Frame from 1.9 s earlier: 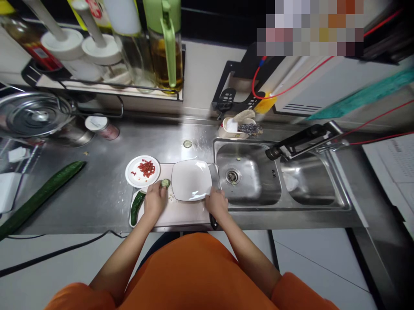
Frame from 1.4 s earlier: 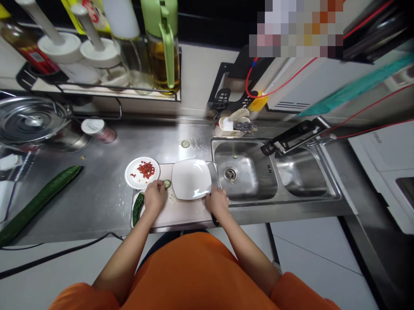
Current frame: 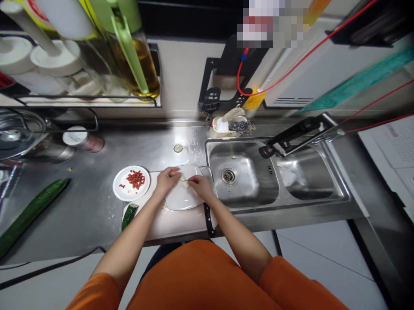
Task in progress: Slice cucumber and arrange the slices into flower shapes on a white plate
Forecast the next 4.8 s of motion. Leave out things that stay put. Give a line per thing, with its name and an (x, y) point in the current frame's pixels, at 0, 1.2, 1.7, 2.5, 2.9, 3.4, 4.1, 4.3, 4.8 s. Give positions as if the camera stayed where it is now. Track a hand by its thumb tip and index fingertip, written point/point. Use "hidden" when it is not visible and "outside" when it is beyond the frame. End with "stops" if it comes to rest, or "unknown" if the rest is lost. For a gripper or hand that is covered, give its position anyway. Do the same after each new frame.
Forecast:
thin cucumber slice: hidden (157, 193) (157, 193) (158, 192) (158, 192) (160, 192) (162, 194) (158, 193) (168, 194)
left hand: (181, 174)/(179, 170) (181, 181)/(184, 172) (181, 181)/(184, 171) (155, 196)/(153, 190) (156, 196)/(154, 191) (161, 193)/(156, 196) (161, 197)/(159, 192) (152, 195)/(151, 193) (156, 194)/(156, 193)
right hand: (189, 181)/(187, 182) (188, 186)/(184, 178) (187, 186)/(183, 178) (190, 191)/(187, 183) (188, 196)/(185, 189) (176, 193)/(173, 188) (165, 191)/(166, 192) (161, 192)/(163, 192) (170, 192)/(172, 191)

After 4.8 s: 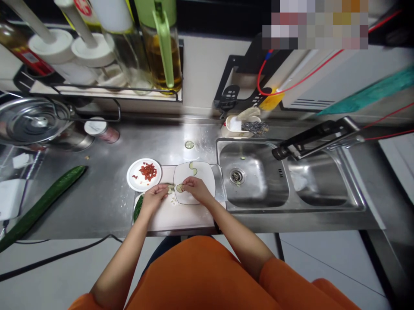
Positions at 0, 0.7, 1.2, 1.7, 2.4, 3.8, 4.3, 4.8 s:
thin cucumber slice: (180, 188) (185, 186) (190, 178) (192, 168) stops
left hand: (168, 188)/(167, 187) (183, 184)/(184, 187) (189, 177)/(188, 174) (188, 170)/(188, 168) (187, 170)/(189, 168) (162, 189)/(161, 187) (165, 192)/(165, 188) (170, 193)/(166, 194)
right hand: (182, 186)/(183, 185) (187, 185)/(188, 184) (196, 177)/(196, 176) (199, 166)/(196, 166) (198, 164)/(196, 166) (202, 185)/(200, 185) (194, 192)/(193, 193) (185, 194)/(182, 192)

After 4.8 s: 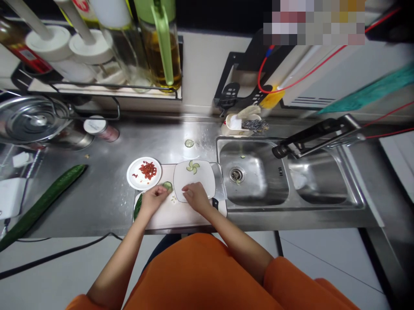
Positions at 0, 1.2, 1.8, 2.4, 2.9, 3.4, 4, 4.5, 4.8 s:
thin cucumber slice: (168, 187) (203, 180) (207, 179) stops
left hand: (170, 191)/(166, 192) (202, 181)/(200, 178) (205, 180)/(204, 180) (205, 182)/(207, 180) (205, 187)/(209, 181) (205, 187)/(209, 181) (165, 189)/(165, 185) stops
right hand: (185, 192)/(182, 190) (209, 179)/(208, 179) (213, 176)/(212, 176) (214, 177)/(213, 177) (213, 188)/(210, 178) (213, 187)/(209, 178) (206, 193)/(204, 185) (202, 195)/(200, 189) (202, 196)/(199, 190)

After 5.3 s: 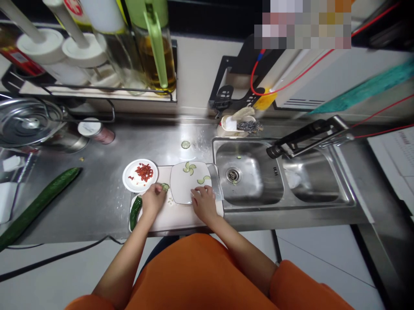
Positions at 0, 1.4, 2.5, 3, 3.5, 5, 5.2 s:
thin cucumber slice: (165, 187) (200, 189) (204, 179) stops
thin cucumber slice: hidden (164, 188) (164, 188) (164, 188) (164, 188) (170, 190) (179, 193)
left hand: (164, 189)/(161, 190) (199, 190)/(197, 187) (199, 177)/(200, 174) (199, 176)/(200, 174) (196, 176)/(196, 173) (170, 190)/(166, 190) (178, 193)/(175, 192)
right hand: (194, 197)/(191, 191) (206, 191)/(204, 192) (208, 181)/(207, 182) (208, 180)/(206, 182) (211, 182)/(210, 184) (187, 198)/(185, 196) (184, 193)/(182, 190)

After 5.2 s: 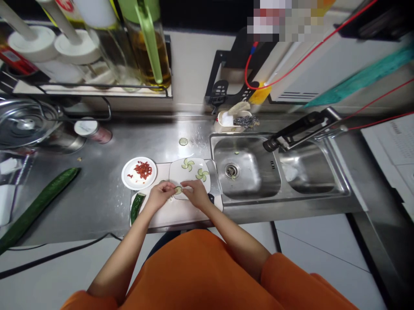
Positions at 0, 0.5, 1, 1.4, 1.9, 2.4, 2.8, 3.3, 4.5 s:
thin cucumber slice: (179, 189) (186, 190) (189, 187) stops
left hand: (178, 189)/(175, 188) (185, 183)/(183, 189) (189, 187)/(187, 184) (188, 190)/(189, 190) (187, 189)/(188, 187) (187, 189)/(188, 191) (187, 189)/(188, 191) (186, 189)/(187, 191) (184, 190)/(186, 190)
right hand: (183, 189)/(181, 185) (189, 188)/(188, 189) (194, 190)/(191, 191) (196, 192)/(194, 195) (194, 191)/(195, 192) (193, 199)/(191, 194) stops

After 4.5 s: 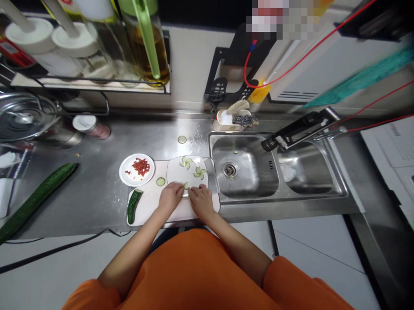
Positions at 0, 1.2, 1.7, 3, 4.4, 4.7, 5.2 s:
thin cucumber slice: (161, 181) (162, 181) (175, 184) (185, 186) stops
left hand: (181, 188)/(183, 188) (161, 184)/(158, 185) (177, 186)/(172, 187) (183, 189)/(183, 188) (184, 191)/(186, 191) (184, 190)/(186, 192) (179, 189)/(182, 190)
right hand: (192, 195)/(188, 189) (192, 192)/(188, 189) (178, 183)/(176, 182) (190, 182)/(189, 183) (189, 182)/(189, 186) (189, 183)/(189, 185) (192, 182)/(192, 184)

